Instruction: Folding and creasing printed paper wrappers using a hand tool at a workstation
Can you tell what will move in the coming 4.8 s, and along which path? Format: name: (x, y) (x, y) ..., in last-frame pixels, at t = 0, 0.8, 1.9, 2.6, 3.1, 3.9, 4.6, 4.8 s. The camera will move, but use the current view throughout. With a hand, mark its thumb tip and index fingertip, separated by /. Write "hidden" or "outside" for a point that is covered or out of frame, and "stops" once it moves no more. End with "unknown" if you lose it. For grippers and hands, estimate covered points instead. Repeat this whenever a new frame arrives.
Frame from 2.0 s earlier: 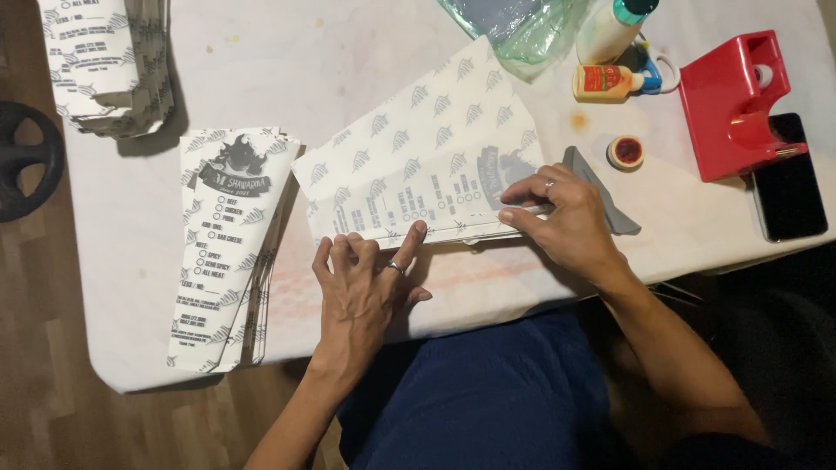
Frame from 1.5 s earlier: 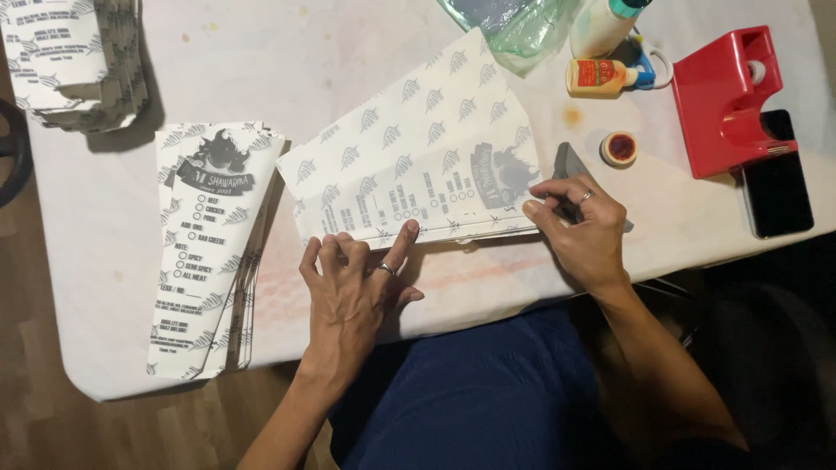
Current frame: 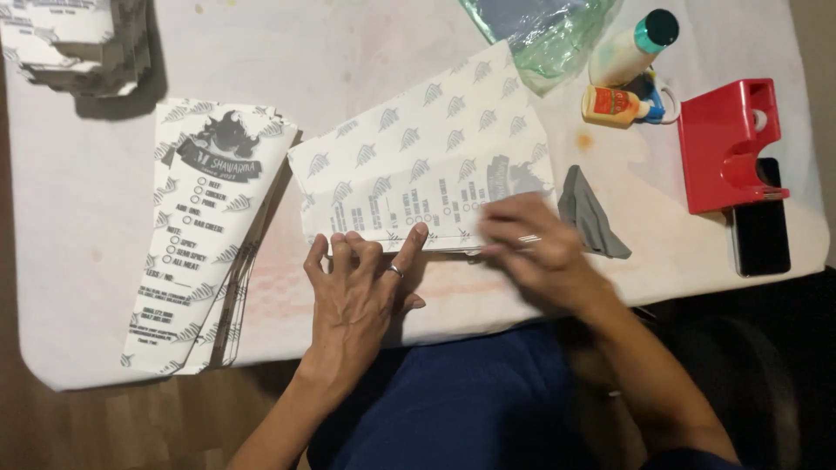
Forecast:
small round cream tool with red center: hidden (429, 239) hidden hidden (288, 258) stops
printed paper shawarma wrapper: (431, 167) (419, 185) (417, 180) (417, 176) (419, 166) (414, 167) (420, 198) (427, 196)
left hand: (418, 302)/(421, 230) (429, 309)/(370, 219) (303, 238)/(283, 228) (314, 271)/(304, 247) (415, 276)/(409, 244) (433, 258)/(404, 218) (374, 233)/(371, 213) (358, 213)/(360, 205)
right hand: (480, 235)/(480, 233) (415, 264)/(416, 221) (439, 254)/(438, 236) (444, 232)/(443, 234) (434, 219)/(437, 224) (419, 83)/(420, 80) (412, 220)/(417, 220) (416, 219)/(419, 220)

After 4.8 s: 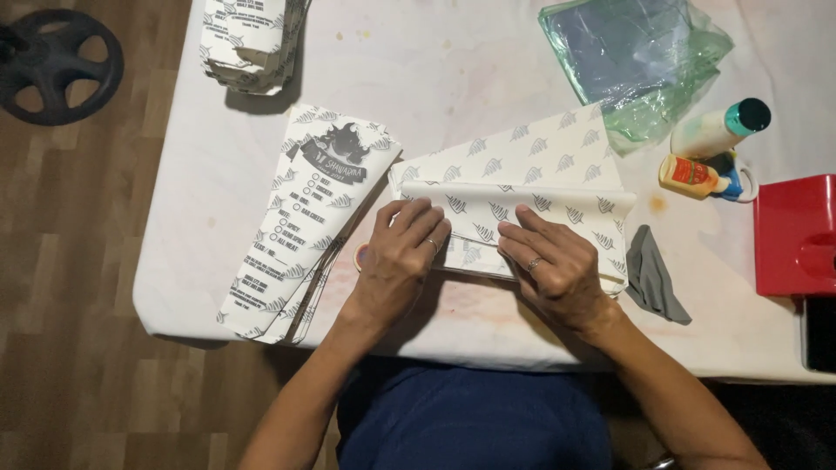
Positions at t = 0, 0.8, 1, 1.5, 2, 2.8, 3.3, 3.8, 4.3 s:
left hand: (445, 230)/(449, 223) (442, 230)/(448, 229) (441, 229)/(449, 228) (460, 251)/(463, 245) (472, 253)/(469, 238) (469, 239)/(470, 239) (472, 242)/(477, 245) (465, 237)/(477, 238) (501, 267)/(505, 238)
right hand: (499, 245)/(500, 246) (576, 262)/(577, 263) (578, 262)/(576, 263) (572, 261)/(578, 262) (577, 262)/(583, 260) (589, 273)/(589, 264) (591, 258)/(595, 257) (591, 268)/(591, 264) (587, 267)/(592, 268)

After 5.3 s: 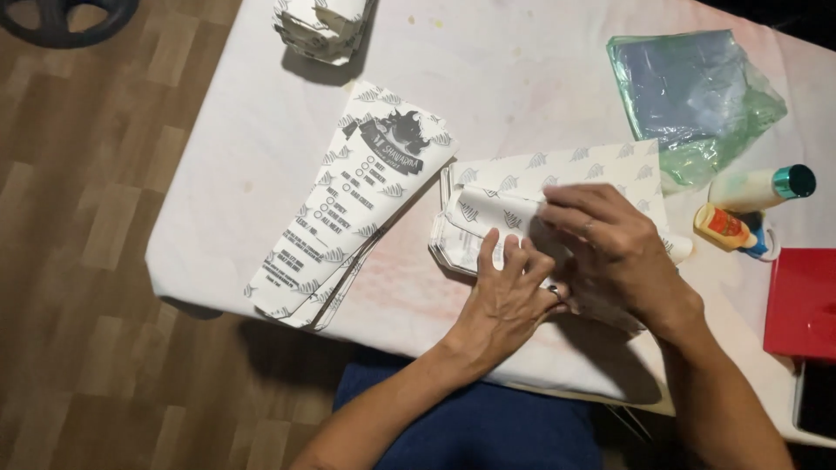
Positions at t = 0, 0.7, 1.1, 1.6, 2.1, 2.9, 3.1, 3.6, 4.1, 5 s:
small round cream tool with red center: hidden hidden hidden (658, 233) (673, 245) (696, 263) (695, 263) (693, 262) (696, 264) (701, 267)
printed paper shawarma wrapper: (555, 245) (562, 249) (570, 237) (559, 244) (566, 251) (559, 243) (576, 249) (366, 201) (374, 195) (370, 219)
printed paper shawarma wrapper: (568, 174) (568, 174) (568, 174) (568, 174) (568, 174) (568, 174) (568, 174) (568, 174) (568, 174) (559, 221)
left hand: (568, 312)/(552, 289) (573, 309)/(577, 261) (574, 304)/(564, 285) (574, 309)/(577, 260) (577, 314)/(561, 282) (519, 280)/(557, 264) (552, 265)/(577, 254) (300, 213)/(308, 205) (371, 255)/(323, 214) (517, 290)/(518, 275)
right hand: (557, 226)/(537, 212) (640, 257)/(637, 228) (463, 207)/(454, 201) (652, 244)/(652, 229) (513, 217)/(507, 213) (686, 267)/(697, 251) (689, 264)/(699, 256) (687, 267)/(697, 252) (657, 279)/(667, 269) (579, 305)/(584, 297)

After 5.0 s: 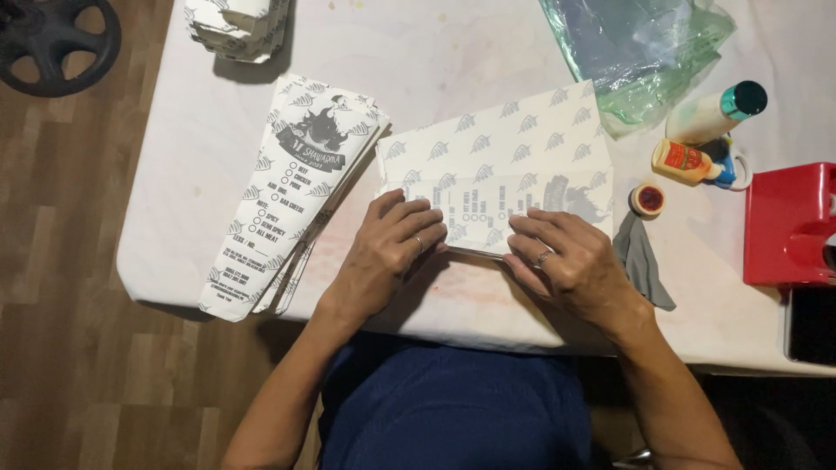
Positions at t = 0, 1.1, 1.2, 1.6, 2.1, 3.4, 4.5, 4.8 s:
right hand: (505, 251)/(511, 244) (507, 250)/(513, 245) (509, 251)/(512, 245) (507, 251)/(513, 244) (512, 242)/(513, 240) (595, 260)/(596, 240) (584, 255)/(590, 235) (591, 234)/(589, 237)

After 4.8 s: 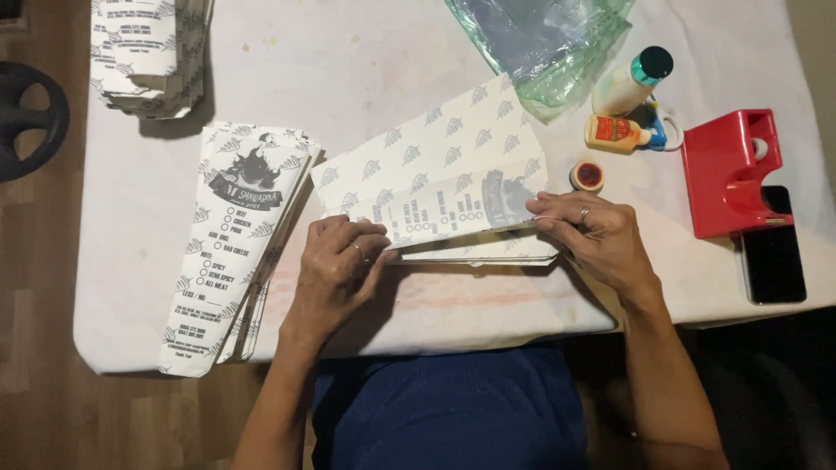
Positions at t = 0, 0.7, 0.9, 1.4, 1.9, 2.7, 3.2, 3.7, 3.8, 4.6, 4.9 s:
left hand: (392, 250)/(388, 246) (387, 249)/(384, 245) (363, 258)/(358, 250) (348, 251)/(344, 249) (347, 244)/(340, 251) (347, 237)/(335, 246) (372, 255)/(371, 246) (369, 260)/(379, 242) (377, 264)/(393, 240) (430, 305)/(450, 238) (431, 307)/(447, 238)
right hand: (533, 221)/(532, 223) (406, 254)/(407, 246) (410, 252)/(409, 247) (408, 254)/(415, 253) (413, 245)/(419, 246) (418, 242)/(413, 238) (419, 242)/(420, 235) (456, 238)/(462, 237) (454, 239)/(458, 233) (482, 236)/(492, 236) (485, 236)/(503, 234)

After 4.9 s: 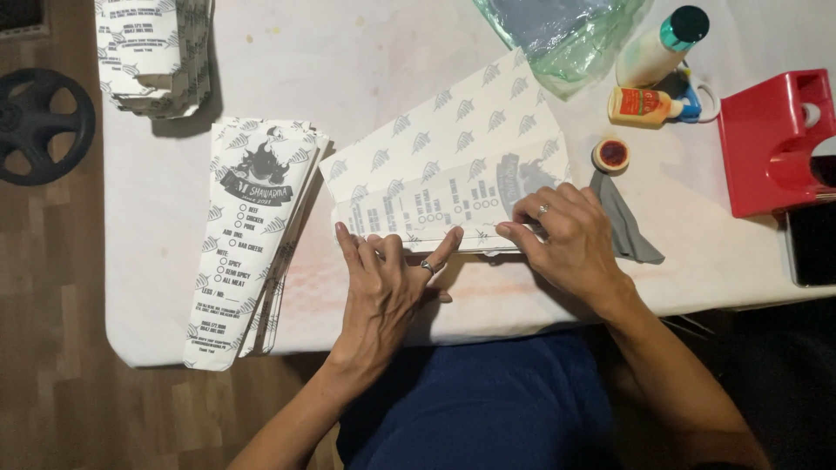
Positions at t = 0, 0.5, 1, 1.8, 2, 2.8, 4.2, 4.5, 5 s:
small round cream tool with red center: (610, 155) (610, 155) (614, 154) (471, 244) (563, 224) (413, 244) hidden (309, 242) (304, 252)
printed paper shawarma wrapper: (453, 167) (454, 167) (454, 169) (449, 172) (444, 168) (425, 179) stops
left hand: (445, 299)/(459, 229) (443, 298)/(458, 230) (447, 300)/(458, 232) (443, 302)/(456, 233) (414, 259)/(452, 230) (442, 288)/(391, 224) (414, 243)/(397, 229) (326, 245)/(314, 237) (419, 265)/(418, 255)
right hand: (499, 225)/(518, 223) (536, 211)/(552, 217) (591, 160)/(614, 152) (460, 265)/(459, 240) (552, 237)/(555, 224) (396, 264)/(392, 222) (443, 248)/(442, 243) (447, 247)/(448, 241) (446, 235)/(444, 234)

